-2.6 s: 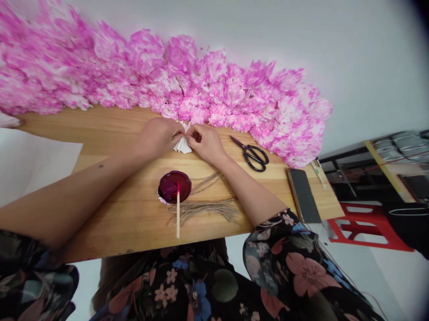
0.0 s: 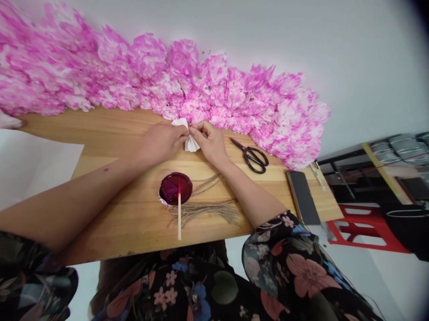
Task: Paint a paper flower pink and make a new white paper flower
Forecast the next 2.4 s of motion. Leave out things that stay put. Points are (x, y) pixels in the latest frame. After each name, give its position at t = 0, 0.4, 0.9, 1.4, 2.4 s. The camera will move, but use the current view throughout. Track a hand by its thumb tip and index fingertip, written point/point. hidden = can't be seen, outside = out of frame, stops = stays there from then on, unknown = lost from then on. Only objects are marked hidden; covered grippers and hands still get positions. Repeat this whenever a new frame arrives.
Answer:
white pleated tissue paper: (188, 135) (192, 134) (190, 131) (185, 123) (185, 121)
left hand: (184, 137)/(181, 141) (187, 139)/(184, 144) (188, 129)/(179, 139) (185, 124)/(182, 130) (184, 119)/(182, 127)
right hand: (187, 126)/(192, 134) (192, 118)/(197, 128) (194, 119)/(196, 127) (184, 129)/(186, 121) (189, 123)/(192, 129)

